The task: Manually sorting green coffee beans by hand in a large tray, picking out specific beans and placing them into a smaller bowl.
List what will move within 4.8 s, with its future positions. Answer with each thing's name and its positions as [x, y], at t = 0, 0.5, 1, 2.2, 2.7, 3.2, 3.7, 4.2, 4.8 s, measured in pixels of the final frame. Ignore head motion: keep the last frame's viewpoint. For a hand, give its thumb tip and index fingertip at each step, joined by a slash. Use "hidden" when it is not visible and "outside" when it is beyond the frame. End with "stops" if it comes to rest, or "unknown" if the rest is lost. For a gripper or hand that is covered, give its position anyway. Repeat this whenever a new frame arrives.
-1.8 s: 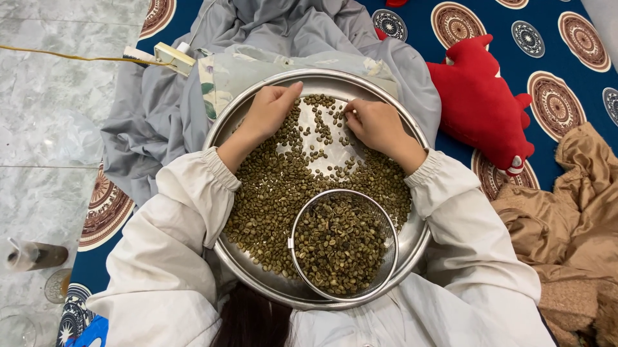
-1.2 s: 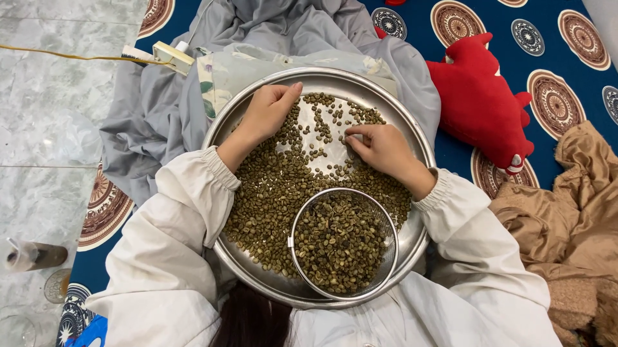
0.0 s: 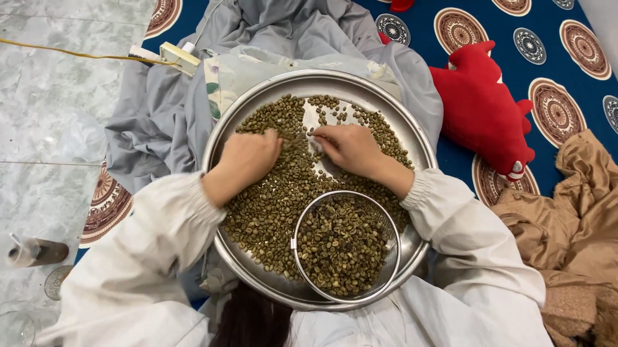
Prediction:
left hand: [278, 142]/[265, 141] [282, 130]/[280, 127] [283, 130]/[279, 128] [283, 141]/[283, 139] [287, 128]/[285, 125] [262, 102]/[265, 102] [269, 110]/[273, 110] [281, 115]/[287, 109] [296, 124]/[300, 113]
right hand: [321, 140]/[313, 137] [331, 120]/[327, 115] [340, 120]/[337, 117] [323, 105]/[316, 109] [304, 130]/[298, 125] [305, 129]/[303, 127] [287, 140]/[287, 136] [295, 134]/[298, 131] [299, 119]/[302, 125]

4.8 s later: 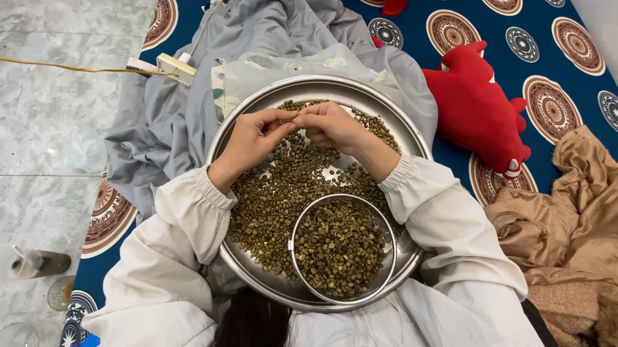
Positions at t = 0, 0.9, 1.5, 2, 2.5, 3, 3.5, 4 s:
left hand: [292, 127]/[296, 116] [270, 140]/[277, 140] [278, 152]/[280, 148] [279, 150]/[279, 146] [290, 147]/[297, 147] [294, 149]/[298, 146] [285, 128]/[285, 121] [265, 108]/[262, 113]
right hand: [295, 122]/[298, 127] [307, 141]/[298, 143] [311, 147]/[305, 144] [308, 148]/[304, 142] [318, 133]/[311, 136] [320, 135]/[315, 139] [294, 183]/[291, 172] [290, 161]/[284, 145]

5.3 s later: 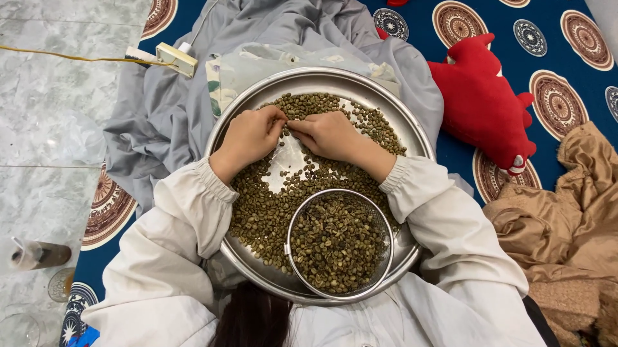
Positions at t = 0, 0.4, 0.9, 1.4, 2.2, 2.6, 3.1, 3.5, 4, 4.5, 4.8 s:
left hand: [279, 124]/[281, 121] [278, 122]/[280, 119] [278, 123]/[279, 120] [278, 124]/[281, 122] [282, 128]/[282, 124] [281, 127]/[283, 124] [292, 144]/[291, 135] [300, 145]/[301, 135] [292, 126]/[289, 122] [283, 122]/[290, 131] [290, 137]/[296, 134]
right hand: [298, 133]/[291, 126] [300, 131]/[299, 127] [330, 89]/[325, 89] [343, 100]/[333, 95] [318, 135]/[310, 129] [320, 125]/[317, 123] [330, 135]/[325, 139] [314, 143]/[311, 134] [322, 121]/[324, 121] [351, 107]/[344, 110] [325, 136]/[321, 135]

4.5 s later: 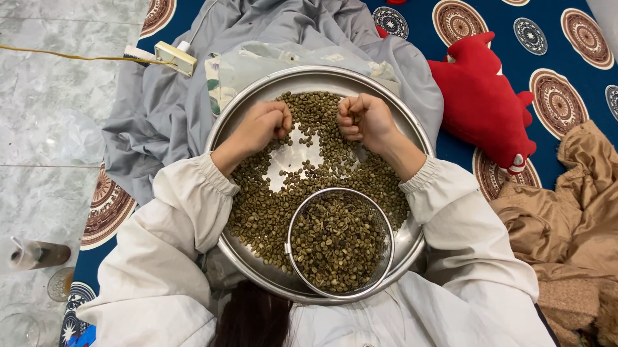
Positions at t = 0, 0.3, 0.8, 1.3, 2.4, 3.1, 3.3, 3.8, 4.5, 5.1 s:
left hand: [283, 121]/[291, 130] [291, 136]/[296, 133] [298, 141]/[300, 135] [298, 120]/[297, 118] [290, 126]/[293, 120] [294, 145]/[297, 142] [296, 142]/[298, 138] [298, 142]/[297, 137] [323, 149]/[321, 144] [318, 143]/[315, 136]
right hand: [352, 107]/[344, 110] [326, 135]/[322, 135] [323, 131]/[321, 126] [351, 95]/[344, 104] [307, 128]/[312, 130] [326, 152]/[319, 148] [318, 145]/[311, 140] [322, 125]/[319, 128] [342, 116]/[339, 130] [341, 110]/[334, 122]

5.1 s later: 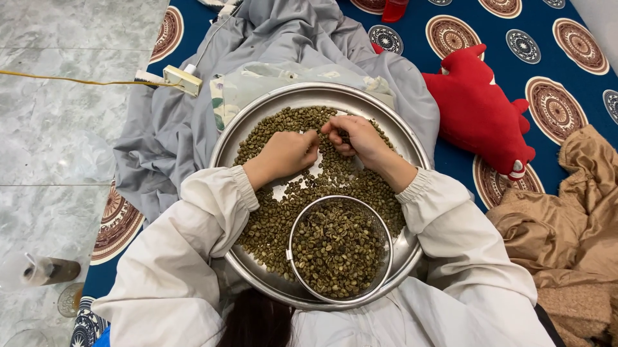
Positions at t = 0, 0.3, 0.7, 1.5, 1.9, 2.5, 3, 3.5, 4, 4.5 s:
left hand: [313, 151]/[310, 145] [290, 124]/[294, 129] [301, 151]/[301, 148] [306, 148]/[302, 141] [289, 118]/[290, 119] [281, 123]/[291, 126] [335, 256]/[342, 245] [308, 252]/[334, 234] [311, 220]/[322, 210] [306, 218]/[318, 207]
right hand: [333, 119]/[326, 131] [331, 126]/[319, 126] [320, 155]/[317, 151] [313, 151]/[314, 144] [326, 120]/[322, 128] [345, 111]/[335, 120] [347, 228]/[333, 216] [353, 230]/[341, 217] [304, 121]/[303, 119] [320, 106]/[317, 104]

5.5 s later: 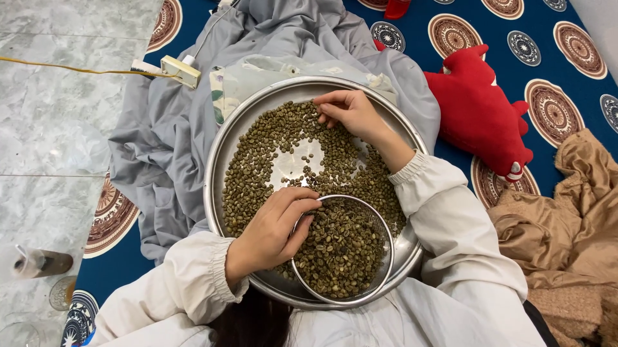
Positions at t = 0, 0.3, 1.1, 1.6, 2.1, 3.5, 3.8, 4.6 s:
small round metal sieve bowl of coffee beans: [342, 249] [342, 249] [342, 249] [342, 249] [342, 249] [342, 249] [343, 254] [322, 229]
left hand: [309, 214]/[321, 202] [309, 214]/[320, 201] [309, 213]/[321, 201] [309, 213]/[320, 202] [309, 215]/[320, 204] [303, 217]/[301, 200] [300, 227]/[298, 213] [274, 218]/[291, 207]
right hand: [323, 109]/[316, 101] [309, 121]/[310, 119] [316, 131]/[313, 127] [314, 138]/[307, 136] [324, 108]/[318, 109] [337, 183]/[320, 200] [369, 273]/[342, 249] [400, 249]/[386, 235]

